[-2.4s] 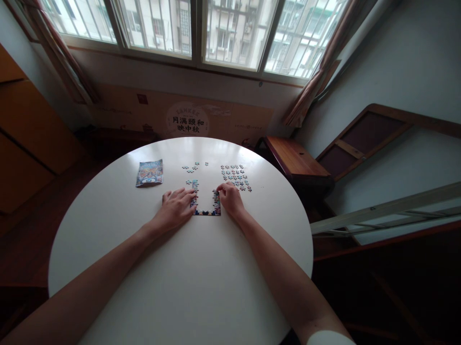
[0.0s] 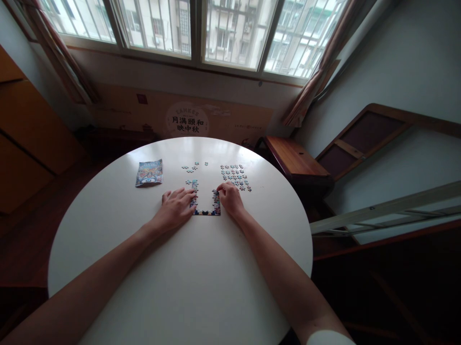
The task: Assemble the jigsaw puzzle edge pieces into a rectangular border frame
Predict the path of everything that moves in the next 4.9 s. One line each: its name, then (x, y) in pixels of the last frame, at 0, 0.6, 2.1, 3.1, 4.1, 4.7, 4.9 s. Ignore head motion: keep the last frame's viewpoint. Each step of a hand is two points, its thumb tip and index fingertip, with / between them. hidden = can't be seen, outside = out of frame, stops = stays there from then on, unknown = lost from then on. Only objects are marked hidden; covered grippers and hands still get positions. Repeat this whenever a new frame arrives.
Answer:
small jigsaw edge piece: (194, 168) (194, 168) (208, 179) (211, 181) (215, 188) stops
right hand: (222, 190)/(217, 192) (223, 190)/(217, 190) (207, 182)/(210, 182) (212, 185)/(208, 181) (217, 188)/(213, 187) stops

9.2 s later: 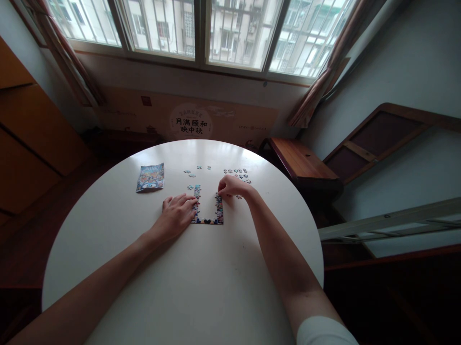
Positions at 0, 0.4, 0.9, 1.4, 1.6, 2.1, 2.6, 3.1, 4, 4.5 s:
right hand: (222, 195)/(220, 195) (222, 195)/(219, 195) (222, 195)/(220, 195) (221, 192)/(218, 193) (220, 185)/(215, 185) (220, 185)/(213, 182) (220, 185)/(213, 183) (220, 184)/(213, 183) (219, 185)/(213, 183) (213, 184)/(210, 187)

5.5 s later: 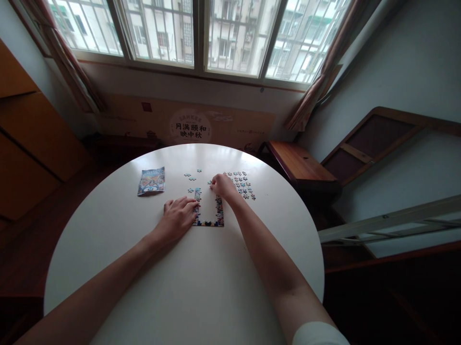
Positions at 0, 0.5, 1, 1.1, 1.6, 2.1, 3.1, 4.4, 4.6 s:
small jigsaw edge piece: (210, 183) (212, 188) (215, 189) (217, 189) (220, 191) stops
right hand: (211, 186)/(211, 185) (213, 189)/(212, 188) (217, 190)/(213, 190) (220, 190)/(216, 189) (222, 191)/(217, 190) (221, 193)/(217, 193) (221, 195)/(217, 193) stops

